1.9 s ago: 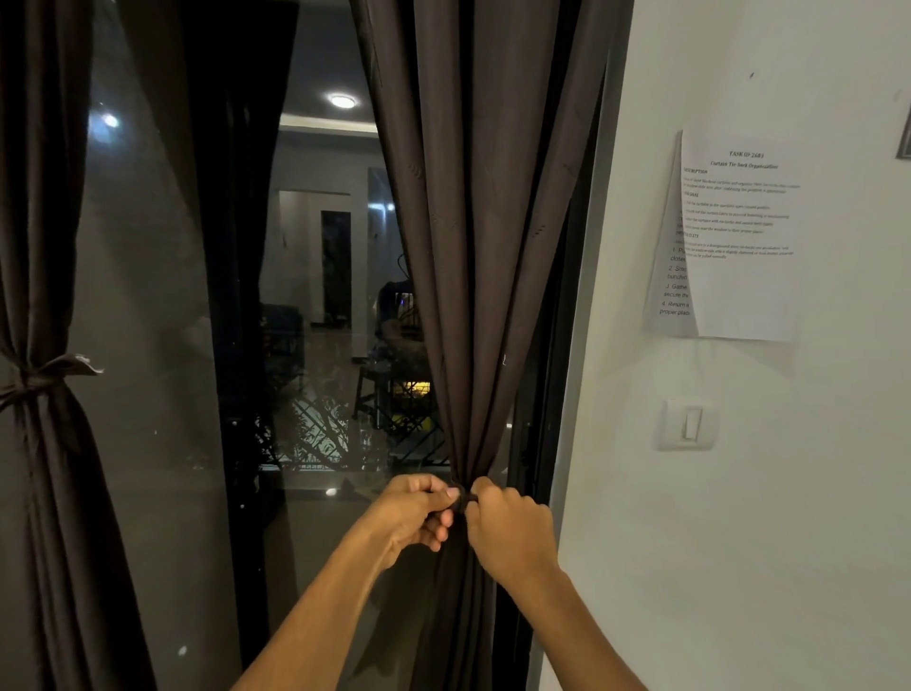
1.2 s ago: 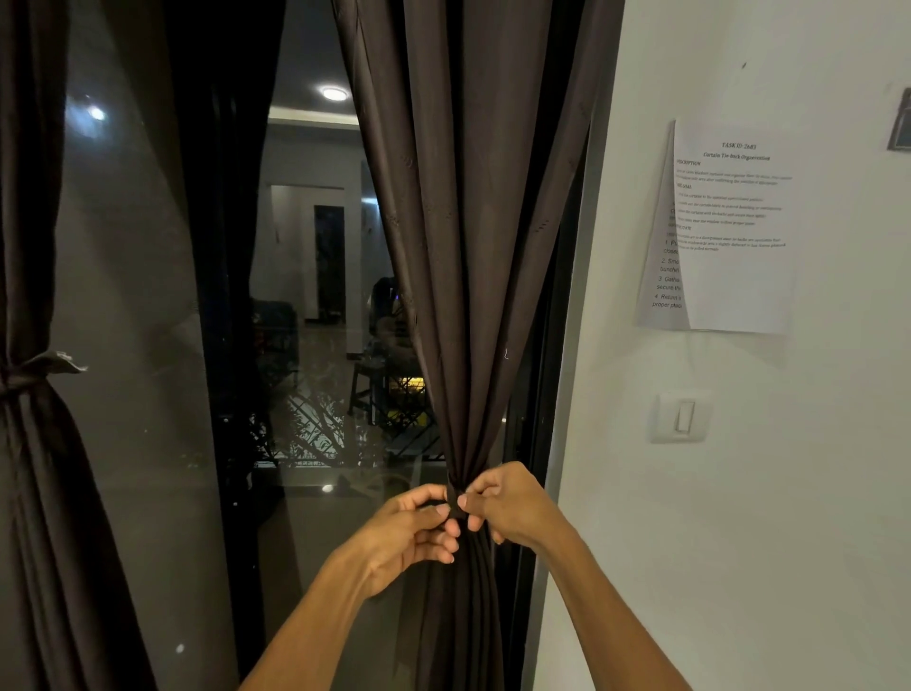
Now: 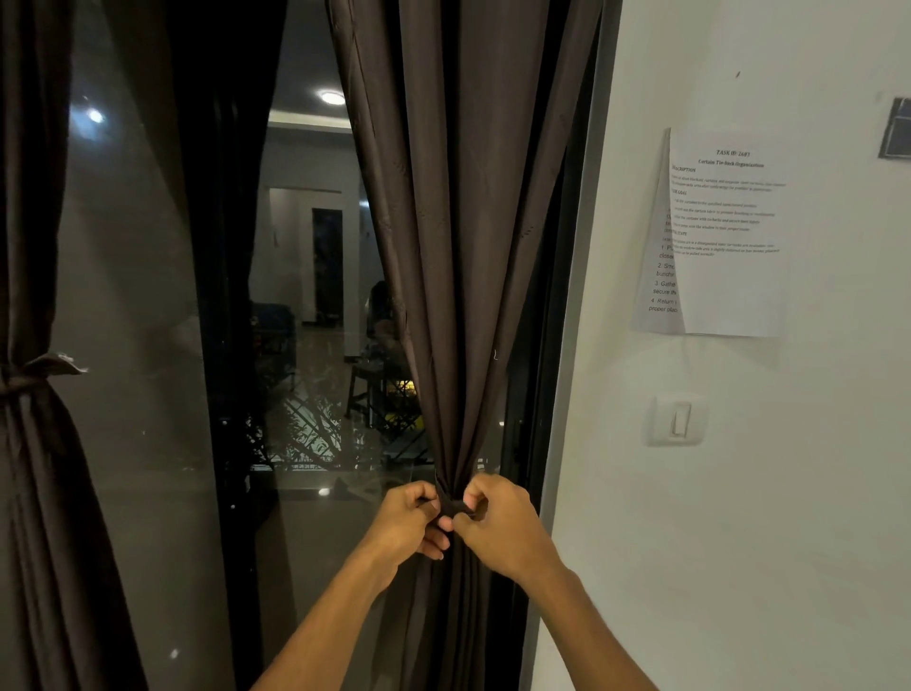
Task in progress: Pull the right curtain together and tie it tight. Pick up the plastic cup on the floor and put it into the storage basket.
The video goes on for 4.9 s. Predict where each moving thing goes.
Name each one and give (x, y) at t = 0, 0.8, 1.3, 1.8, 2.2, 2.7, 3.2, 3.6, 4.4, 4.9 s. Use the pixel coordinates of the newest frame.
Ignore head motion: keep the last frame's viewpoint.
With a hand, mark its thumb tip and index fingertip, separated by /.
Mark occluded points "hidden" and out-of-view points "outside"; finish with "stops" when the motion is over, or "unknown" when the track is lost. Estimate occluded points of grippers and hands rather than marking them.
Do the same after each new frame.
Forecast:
dark brown curtain: (455, 388) (456, 389) (456, 389) (454, 392) (442, 394) outside stops
brown fabric curtain tie: (453, 504) (453, 501) (451, 485) (450, 484) (444, 485) (437, 465) (437, 465) (437, 465) hidden hidden
left hand: (433, 503)/(444, 512) (437, 506)/(451, 514) (414, 508)/(419, 517) (413, 512)/(420, 516) (413, 511)/(410, 516) (364, 652)/(368, 660) outside outside unknown
right hand: (452, 512)/(465, 514) (461, 501)/(451, 485) (493, 457)/(486, 457) (491, 462)/(488, 461) (474, 500)/(477, 483) (421, 640)/(417, 629) outside outside outside outside

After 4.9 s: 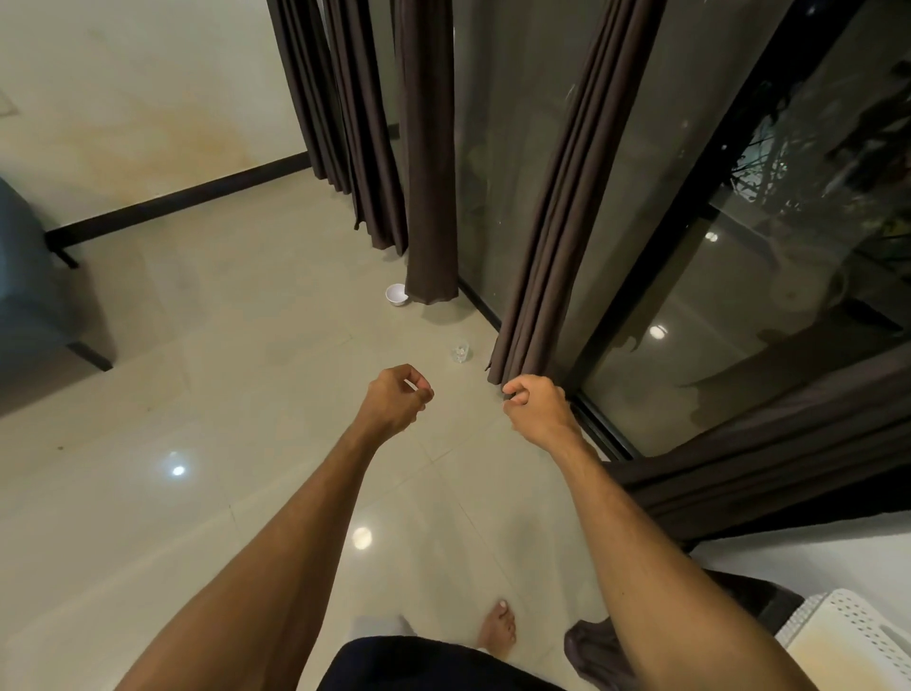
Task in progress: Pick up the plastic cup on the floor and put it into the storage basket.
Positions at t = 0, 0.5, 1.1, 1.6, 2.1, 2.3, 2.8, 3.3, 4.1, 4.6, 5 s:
clear plastic cup: hidden (497, 354) (497, 354) (497, 354) (497, 354) (497, 354) (497, 354) (493, 352) (471, 254) (450, 268) (512, 345)
left hand: (424, 391)/(426, 394) (388, 341)/(391, 345) (405, 272)/(408, 275) (445, 283)/(443, 283) (454, 345)/(456, 341) (464, 356)/(467, 347) (488, 365)/(492, 344) (489, 357)/(491, 344) (457, 266)/(471, 246) (427, 283)/(459, 260) (472, 362)/(520, 341)
right hand: (511, 404)/(505, 394) (462, 358)/(459, 351) (451, 308)/(452, 305) (468, 296)/(468, 296) (463, 354)/(468, 352) (474, 364)/(481, 359) (492, 364)/(508, 354) (484, 355)/(496, 349) (463, 267)/(476, 252) (426, 273)/(454, 264) (485, 346)/(509, 341)

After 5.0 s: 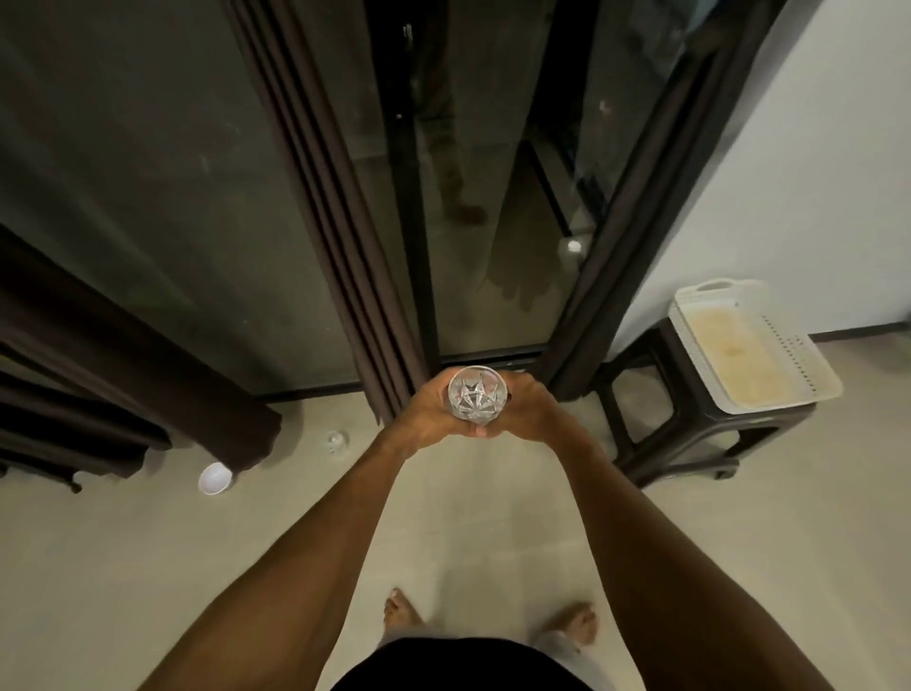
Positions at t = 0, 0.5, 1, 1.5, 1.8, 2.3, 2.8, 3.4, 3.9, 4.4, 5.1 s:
clear plastic cup: (477, 395) (784, 389) (902, 310) (897, 247) outside (831, 271) (773, 270) (775, 274) (808, 265) (808, 265) hidden
left hand: (481, 443)/(478, 385) (752, 432)/(752, 373) (839, 365)/(836, 318) (841, 308)/(824, 270) (861, 300)/(834, 271) (783, 328)/(756, 303) (718, 312)/(712, 299) (715, 315)/(699, 303) (726, 325)/(696, 294) (792, 291)/(747, 258) (677, 373)/(627, 352)
right hand: (473, 421)/(474, 395) (737, 425)/(738, 391) (839, 365)/(843, 330) (817, 314)/(805, 290) (842, 307)/(818, 283) (776, 332)/(759, 311) (727, 324)/(714, 308) (720, 329)/(708, 307) (752, 330)/(742, 296) (806, 301)/(775, 264) (689, 352)/(641, 311)

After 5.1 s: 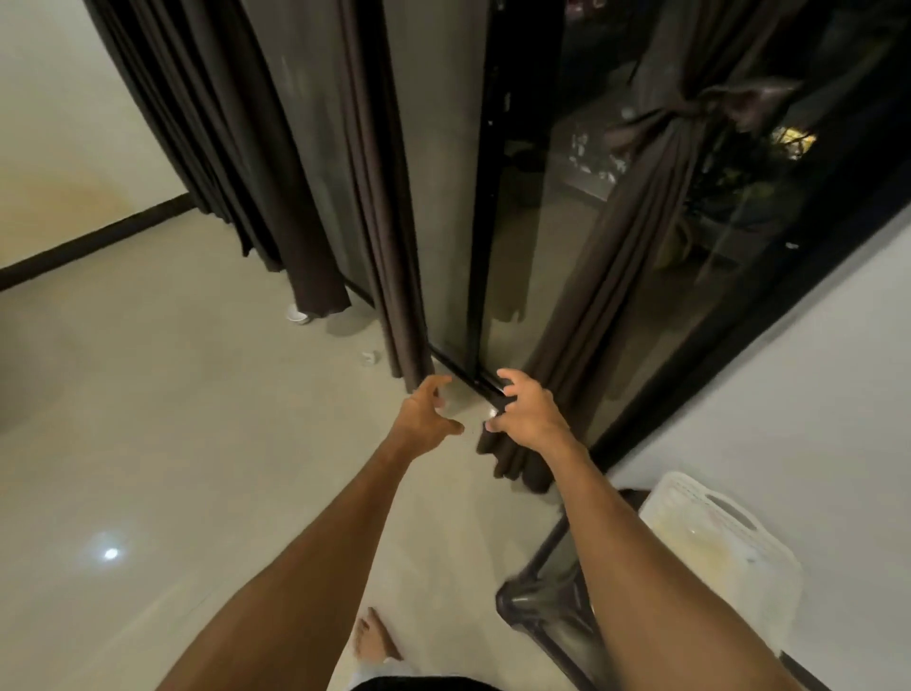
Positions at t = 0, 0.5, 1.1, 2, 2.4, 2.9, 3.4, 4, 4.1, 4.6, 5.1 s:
clear plastic cup: (370, 356) (370, 356) (370, 356) (370, 356) (370, 356) (370, 356) (363, 359) (357, 342) (354, 332) (318, 279) (292, 248)
left hand: (449, 429)/(438, 381) (266, 362)/(252, 337) (218, 274)/(209, 262) (274, 262)/(278, 249) (308, 306)/(310, 292) (331, 363)/(334, 346) (357, 365)/(359, 348) (350, 346)/(353, 332) (346, 336)/(350, 322) (302, 280)/(312, 266) (261, 248)/(283, 234)
right hand: (476, 425)/(485, 369) (290, 365)/(304, 325) (245, 277)/(254, 256) (290, 265)/(307, 253) (327, 314)/(340, 297) (353, 364)/(364, 349) (356, 362)/(367, 348) (347, 344)/(359, 331) (343, 335)/(357, 322) (302, 276)/(321, 267) (258, 243)/(288, 235)

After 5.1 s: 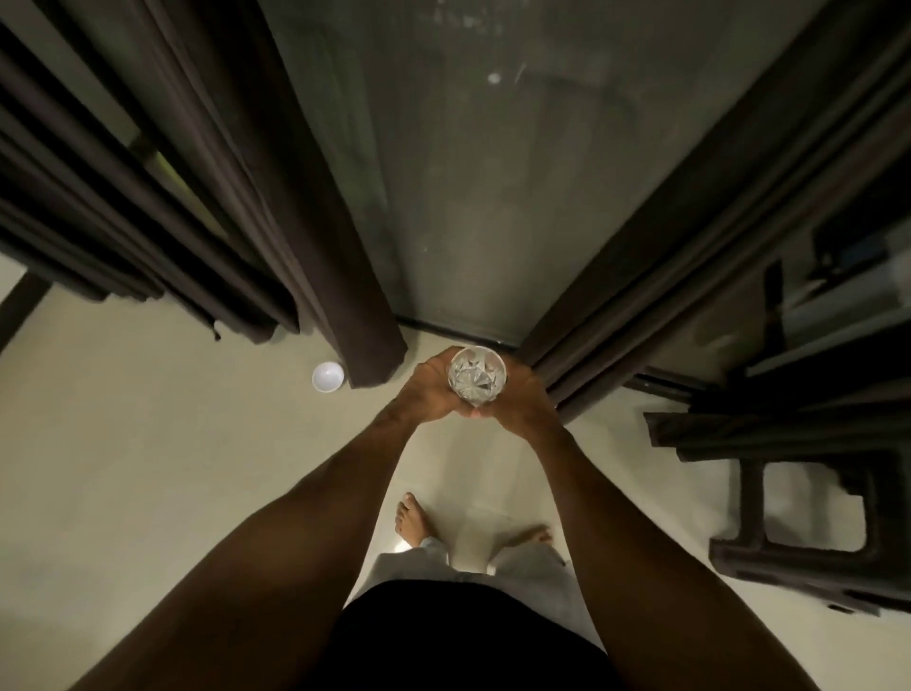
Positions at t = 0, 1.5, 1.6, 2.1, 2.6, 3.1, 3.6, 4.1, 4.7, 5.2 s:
clear plastic cup: (477, 375) outside outside outside outside outside outside outside outside outside
left hand: (481, 416)/(470, 366) outside outside outside outside outside outside outside outside outside
right hand: (470, 410)/(487, 367) outside outside outside outside outside outside outside outside outside

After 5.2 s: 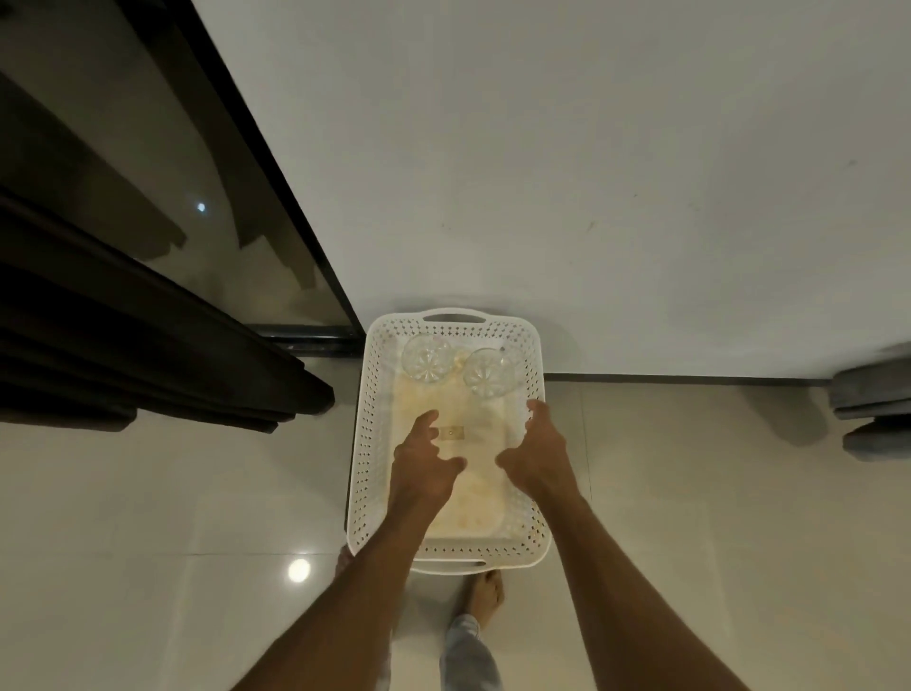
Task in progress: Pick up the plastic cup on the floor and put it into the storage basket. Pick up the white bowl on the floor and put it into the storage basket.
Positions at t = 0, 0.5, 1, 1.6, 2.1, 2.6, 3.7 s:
left hand: (466, 461)/(437, 410) (353, 533)/(313, 438) outside outside outside outside outside
right hand: (506, 457)/(526, 403) (399, 546)/(393, 442) (76, 674)/(37, 558) outside outside outside outside

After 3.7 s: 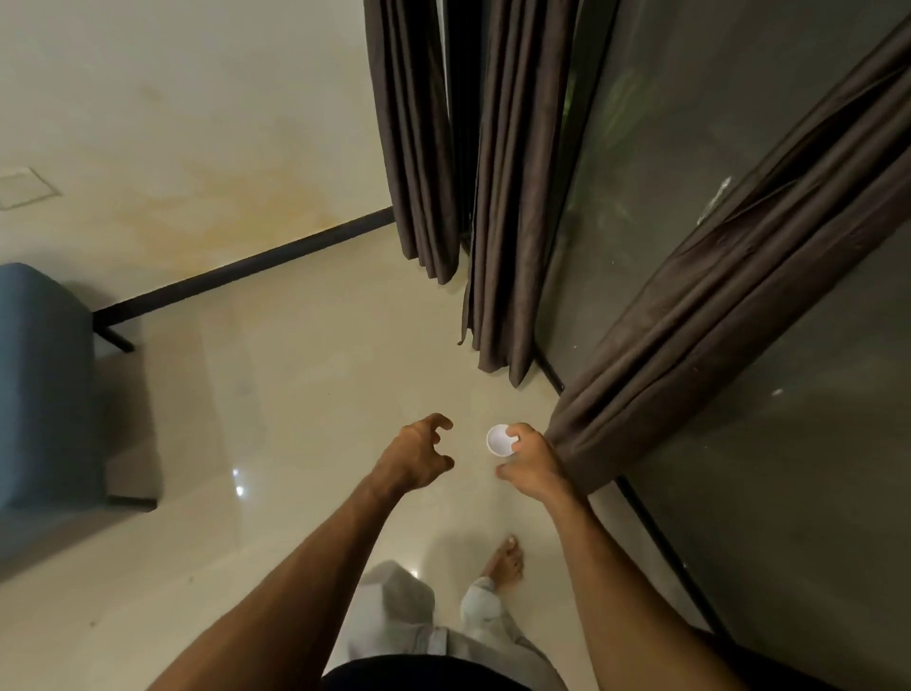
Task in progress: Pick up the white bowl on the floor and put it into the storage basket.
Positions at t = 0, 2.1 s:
small white bowl: (501, 440) (490, 422)
left hand: (451, 459)/(449, 425) (478, 441)/(483, 406)
right hand: (497, 474)/(507, 435) (482, 438)/(507, 414)

